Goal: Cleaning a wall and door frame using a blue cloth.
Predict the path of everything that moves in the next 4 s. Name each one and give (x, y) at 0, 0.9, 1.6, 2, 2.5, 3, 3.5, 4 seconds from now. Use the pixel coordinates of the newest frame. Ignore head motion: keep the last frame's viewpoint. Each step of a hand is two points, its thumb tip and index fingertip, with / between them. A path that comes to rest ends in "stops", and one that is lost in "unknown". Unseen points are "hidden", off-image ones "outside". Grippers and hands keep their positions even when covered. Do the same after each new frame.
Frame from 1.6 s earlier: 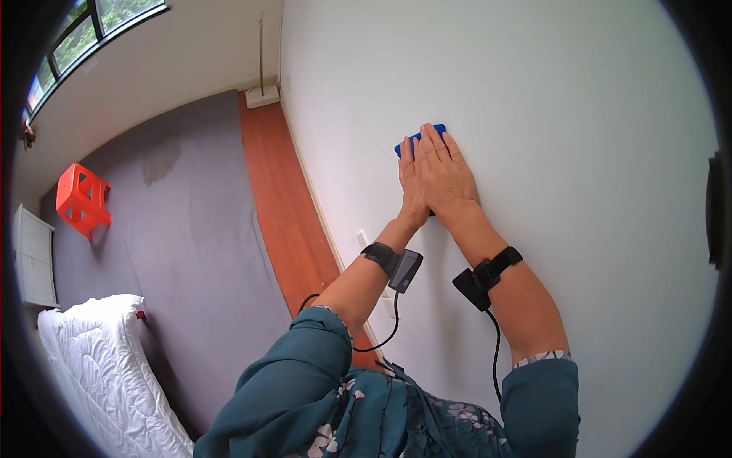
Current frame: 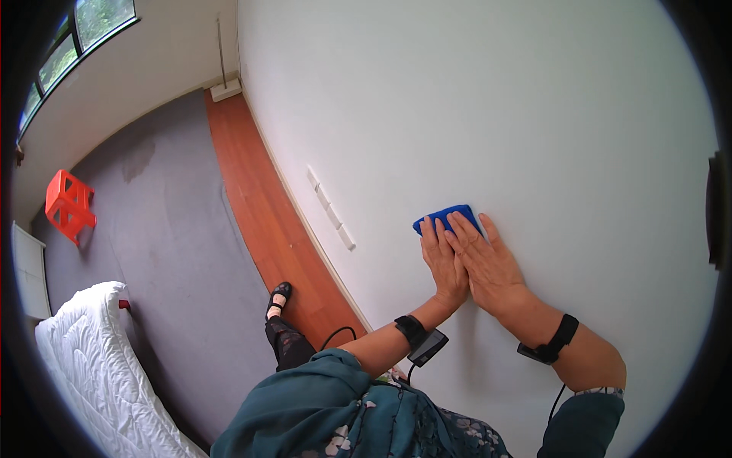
blue cloth: (447, 229) (436, 216) (445, 222) (430, 230) (429, 258) (409, 267) (422, 259) (396, 269)
left hand: (458, 246)/(436, 219) (441, 229)/(422, 201) (467, 238)/(444, 207) (446, 244)/(422, 220) (445, 269)/(418, 250) unknown
right hand: (467, 264)/(450, 227) (438, 253)/(433, 215) (452, 265)/(440, 225) (441, 264)/(427, 230) (434, 283)/(421, 254) (408, 291)/(397, 260) (431, 291)/(421, 258) (412, 293)/(393, 264)

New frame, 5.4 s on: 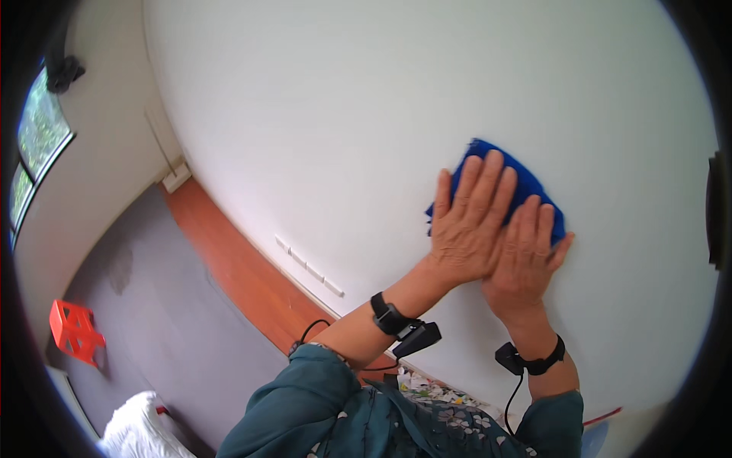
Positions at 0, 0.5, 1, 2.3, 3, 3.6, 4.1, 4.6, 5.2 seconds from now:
blue cloth: (498, 198) (372, 109) (357, 124) (547, 262) (382, 134) (399, 166) (547, 250) (575, 306) (566, 315)
left hand: (513, 217)/(502, 166) (390, 129)/(346, 79) (378, 152)/(343, 94) (532, 285)/(566, 280) (367, 170)/(402, 134) (390, 220)/(446, 171) (527, 291)/(587, 278) (555, 324)/(593, 332) (549, 326)/(574, 339)
right hand: (504, 240)/(521, 207) (364, 157)/(360, 113) (352, 171)/(352, 138) (500, 282)/(546, 280) (353, 168)/(386, 153) (364, 201)/(415, 189) (495, 265)/(556, 277) (538, 307)/(577, 325) (535, 310)/(565, 331)

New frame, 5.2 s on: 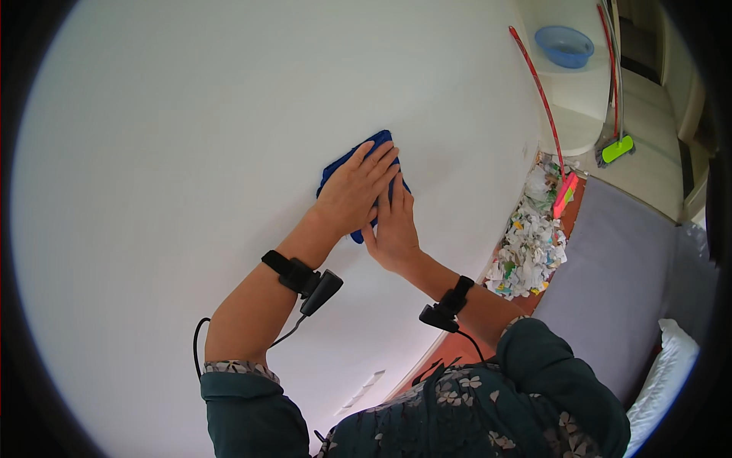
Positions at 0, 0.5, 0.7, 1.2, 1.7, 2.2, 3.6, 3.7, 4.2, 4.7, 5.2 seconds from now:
blue cloth: (366, 184) (345, 181) (334, 181) (303, 222) (347, 218) (391, 195) (329, 340) (328, 343) (375, 267) (410, 186) (399, 260)
left hand: (378, 203)/(394, 165) (356, 208)/(378, 166) (342, 213)/(369, 167) (303, 274)/(327, 215) (350, 259)/(365, 210) (395, 228)/(410, 188) (327, 362)/(339, 339) (327, 366)/(340, 342) (371, 296)/(391, 265) (427, 210)/(437, 187) (397, 282)/(415, 262)
right hand: (365, 220)/(384, 179) (341, 229)/(371, 178) (328, 239)/(357, 185) (306, 278)/(329, 223) (348, 266)/(364, 222) (392, 230)/(408, 195) (329, 368)/(337, 343) (327, 372)/(337, 348) (367, 304)/(386, 273) (411, 223)/(432, 190) (384, 292)/(403, 267)

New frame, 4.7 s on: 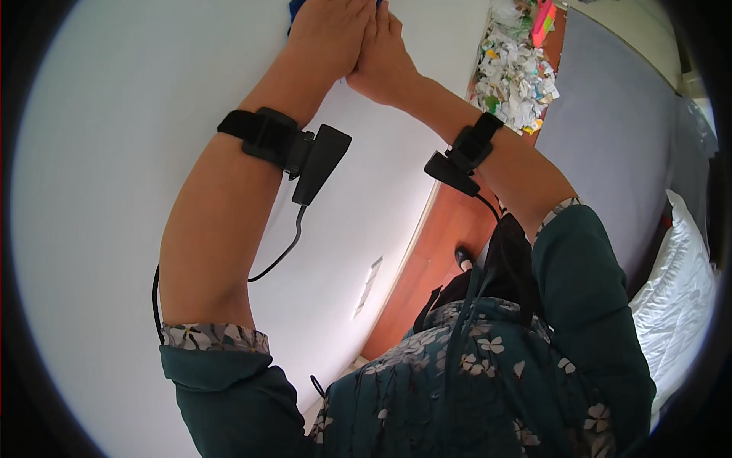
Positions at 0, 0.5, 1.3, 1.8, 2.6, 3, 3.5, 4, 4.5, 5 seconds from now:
blue cloth: (326, 7) (339, 118) (312, 264) (322, 221) (333, 196) (330, 260) (212, 369) (198, 357) (148, 222) (150, 214)
left hand: (363, 32)/outside (346, 152)/(365, 114) (317, 292)/(328, 262) (327, 258)/(342, 222) (345, 225)/(352, 198) (339, 281)/(348, 261) (243, 370)/(204, 378) (227, 349)/(187, 360) (209, 199)/(123, 227) (214, 183)/(120, 216)
right hand: (343, 59)/(363, 5) (334, 171)/(349, 126) (320, 292)/(330, 261) (321, 254)/(341, 220) (348, 224)/(350, 202) (339, 280)/(340, 261) (245, 357)/(216, 360) (230, 350)/(194, 351) (191, 226)/(152, 191) (207, 209)/(150, 189)

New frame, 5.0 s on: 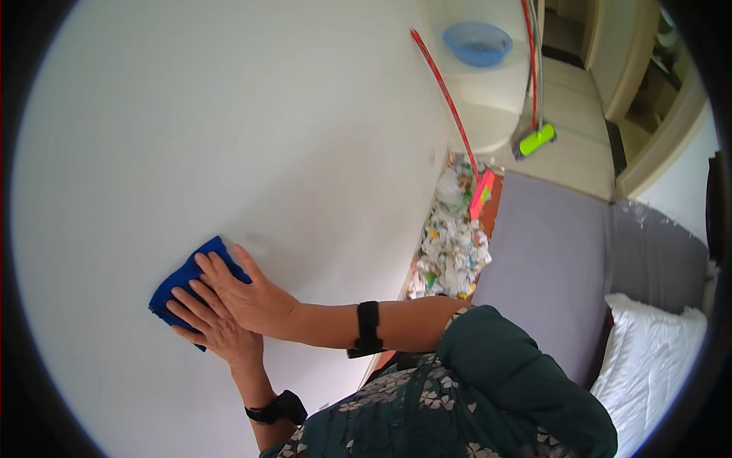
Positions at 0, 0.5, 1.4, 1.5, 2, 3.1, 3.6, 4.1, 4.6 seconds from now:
blue cloth: (199, 289) (209, 291) (203, 246) (208, 214) (296, 91) (213, 264) (254, 148) (366, 35) (323, 87)
left hand: (236, 290)/(191, 280) (256, 287)/(203, 281) (256, 241)/(201, 238) (265, 210)/(209, 202) (335, 105)/(294, 85) (259, 251)/(206, 266) (298, 154)/(243, 148) (381, 47)/(368, 23) (342, 105)/(319, 84)
right hand: (228, 301)/(204, 276) (244, 289)/(218, 275) (250, 233)/(213, 222) (262, 198)/(222, 186) (335, 77)/(303, 63) (249, 246)/(213, 243) (302, 137)/(269, 123) (389, 38)/(376, 22) (351, 79)/(333, 66)

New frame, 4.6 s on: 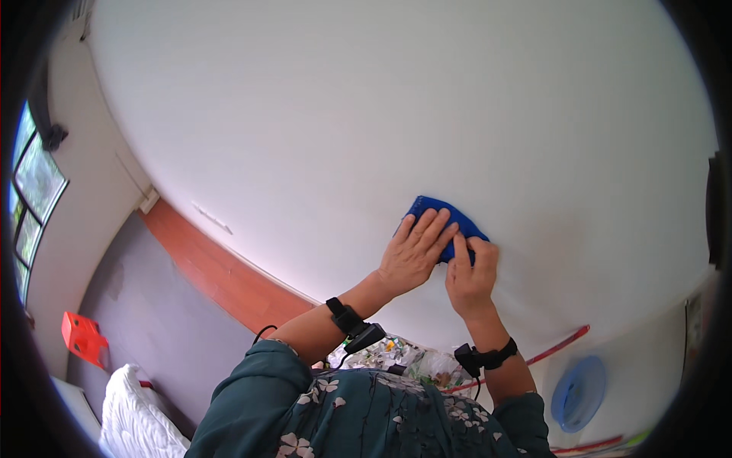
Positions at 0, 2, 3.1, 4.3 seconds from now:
blue cloth: (444, 228) (400, 251) (354, 254) (311, 252)
left hand: (435, 250)/(450, 223) (427, 274)/(405, 253) (402, 278)/(385, 255) (343, 265)/(328, 245)
right hand: (459, 255)/(457, 234) (410, 270)/(405, 261) (351, 262)/(338, 252) (322, 263)/(307, 252)

